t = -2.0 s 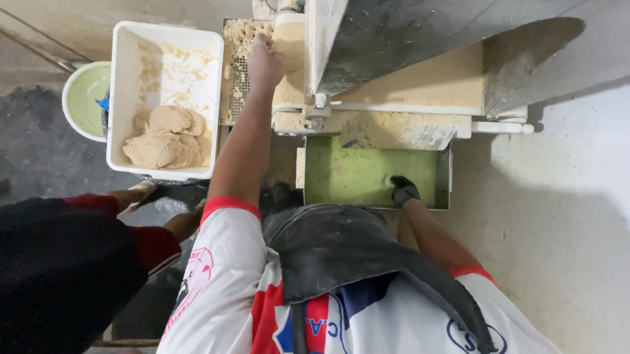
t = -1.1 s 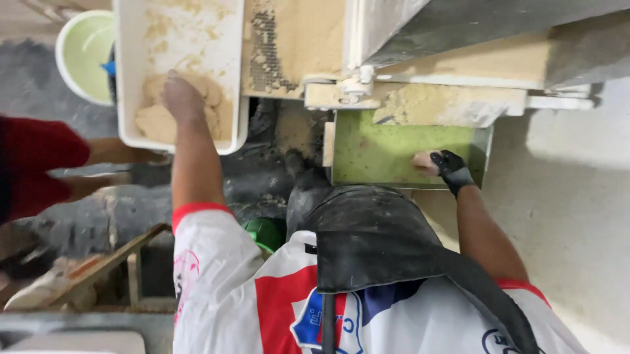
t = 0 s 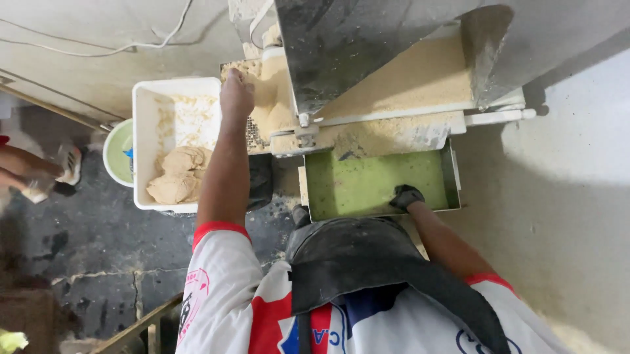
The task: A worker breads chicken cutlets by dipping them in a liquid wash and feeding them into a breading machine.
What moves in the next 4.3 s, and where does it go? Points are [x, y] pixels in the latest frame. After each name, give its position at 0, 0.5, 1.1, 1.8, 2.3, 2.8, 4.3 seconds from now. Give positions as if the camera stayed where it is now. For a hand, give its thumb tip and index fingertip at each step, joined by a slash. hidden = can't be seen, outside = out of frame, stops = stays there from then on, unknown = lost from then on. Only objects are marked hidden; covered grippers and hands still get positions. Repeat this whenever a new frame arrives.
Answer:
chicken cutlet: [258, 93] [242, 110] [382, 107] [352, 84] hidden hidden [180, 134]
chicken cutlet: [401, 190] [398, 190] [405, 177] [419, 172] [418, 109] [399, 84] hidden
left hand: [251, 84]/[243, 79] [239, 104]/[235, 98] [372, 101]/[368, 89] [377, 176]/[372, 163] [328, 194]/[323, 188] [281, 126]/[271, 123] [170, 124]/[169, 124]
right hand: [384, 202]/[394, 188] [401, 185]/[401, 183] [416, 177]/[414, 175] [422, 173]/[425, 167] [433, 105]/[439, 92] [362, 170]/[363, 166] [415, 177]/[412, 173]

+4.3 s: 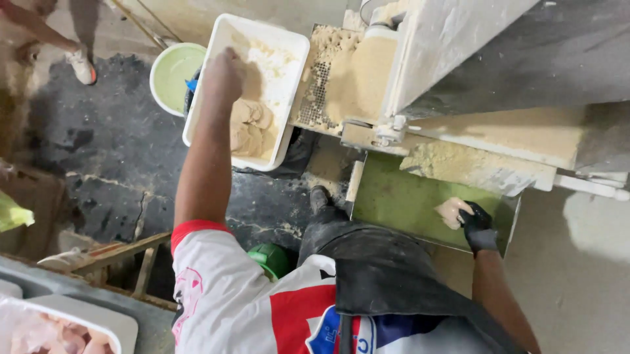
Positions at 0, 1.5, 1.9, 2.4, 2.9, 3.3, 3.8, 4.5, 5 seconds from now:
chicken cutlet: [246, 79] [222, 103] stops
chicken cutlet: hidden [354, 45] [341, 32] [358, 143] [485, 58] [444, 81] hidden hidden [354, 66]
chicken cutlet: [453, 211] [467, 221] [482, 224] [489, 218] [501, 220] [509, 212] [488, 167] [483, 95] [483, 95]
left hand: [239, 64]/[237, 63] [350, 39]/[349, 32] [323, 19]/[333, 18] [357, 132]/[357, 122] [488, 72]/[497, 61] [443, 169]/[446, 156] [346, 193]/[345, 182] [349, 76]/[342, 65] [347, 62]/[350, 58]
right hand: [459, 206]/[457, 200] [462, 207]/[462, 201] [463, 205]/[458, 198] [450, 202]/[452, 194] [454, 201]/[455, 195] [461, 200]/[466, 194] [492, 159]/[497, 152] [400, 202]/[411, 183] [418, 212]/[422, 197]

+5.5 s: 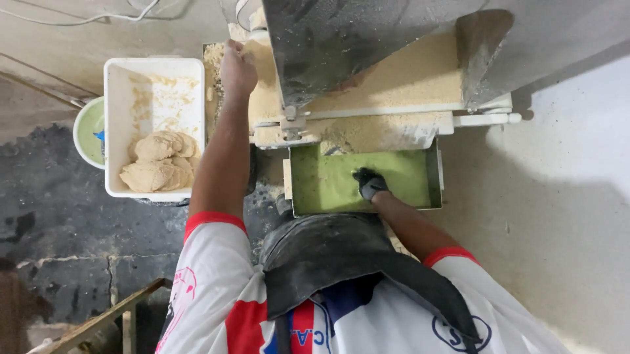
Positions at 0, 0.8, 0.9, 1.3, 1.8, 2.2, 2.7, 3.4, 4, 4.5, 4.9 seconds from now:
chicken cutlet: [256, 59] [210, 71] [189, 84] [163, 134] [158, 142] stops
chicken cutlet: [345, 87] [345, 87] [345, 87] [345, 87] [345, 87] [225, 67] [228, 49] [409, 135] hidden hidden hidden
chicken cutlet: hidden hidden hidden [364, 176] [377, 188] [385, 191] [382, 181] [371, 178] [393, 184] [378, 204] [368, 199]
left hand: [245, 55]/[245, 52] [177, 67]/[179, 63] [159, 82]/[163, 77] [132, 135]/[135, 129] [254, 84]/[252, 86] [244, 76]/[241, 73] [208, 50]/[216, 38] [331, 137]/[330, 128] [269, 148]/[274, 144] [257, 84]/[259, 84] [250, 137]/[255, 127]
right hand: [356, 179]/[351, 172] [367, 177]/[367, 165] [364, 177]/[365, 166] [356, 178]/[351, 175] [373, 185]/[370, 176] [377, 179]/[382, 180] [386, 174]/[383, 171] [383, 173]/[383, 169] [396, 179]/[396, 173] [376, 199]/[375, 195] [366, 193]/[364, 189]

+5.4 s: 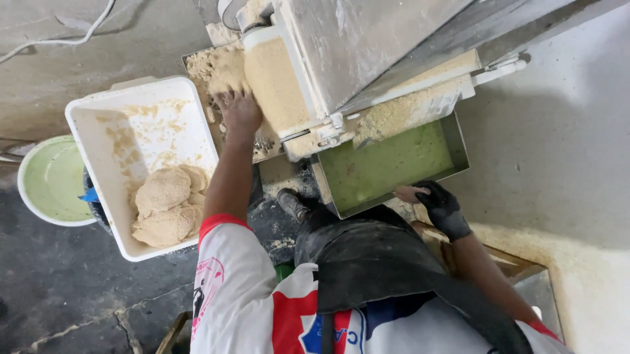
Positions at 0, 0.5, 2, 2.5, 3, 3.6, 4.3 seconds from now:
chicken cutlet: hidden [280, 90] hidden [159, 158] [189, 193] stops
chicken cutlet: [408, 194] [423, 168] [345, 50] hidden hidden hidden [230, 67]
left hand: [252, 106]/[251, 97] [270, 89]/[261, 80] unknown
right hand: [423, 189]/[418, 187] [418, 166]/[418, 162] [401, 150]/[397, 144] [415, 177]/[410, 160] [424, 171]/[422, 156] [421, 174]/[412, 154] [418, 175]/[413, 160]

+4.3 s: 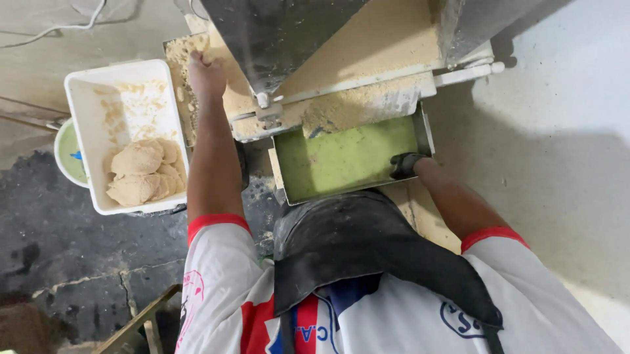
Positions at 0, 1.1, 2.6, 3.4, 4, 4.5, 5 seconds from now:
chicken cutlet: [219, 54] [262, 153] hidden hidden [229, 79] [201, 92] [153, 158]
chicken cutlet: hidden [383, 169] [401, 58] [342, 63] hidden hidden hidden
left hand: [212, 62]/[210, 58] [267, 152]/[259, 139] [284, 169]/[277, 161] [240, 90]/[232, 83] [219, 76]/[216, 66] [164, 89]/[166, 91] [151, 168]/[146, 163]
right hand: [388, 175]/[389, 160] [381, 169]/[384, 160] [412, 53]/[406, 50] [353, 161]/[355, 156] [344, 171]/[348, 149] [360, 172]/[357, 148] [366, 160]/[367, 159]

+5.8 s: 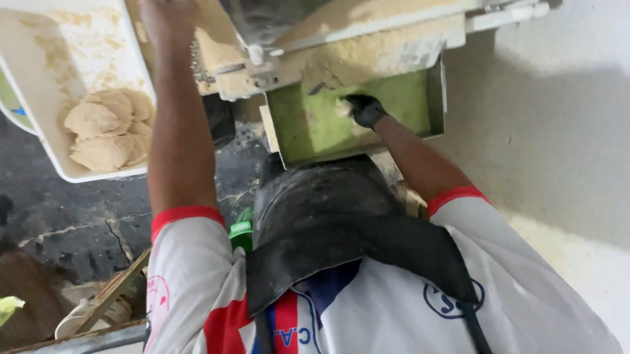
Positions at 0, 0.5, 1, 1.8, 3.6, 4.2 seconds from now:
chicken cutlet: [205, 20] [181, 15] [140, 8] [276, 108] hidden [193, 12]
chicken cutlet: [344, 106] [347, 109] [345, 109] [341, 109] [391, 0] outside
right hand: [353, 109]/[346, 95] [361, 105]/[365, 90] [332, 107]/[334, 106] [355, 113]/[354, 108] [402, 11]/outside [319, 136]/[319, 111]

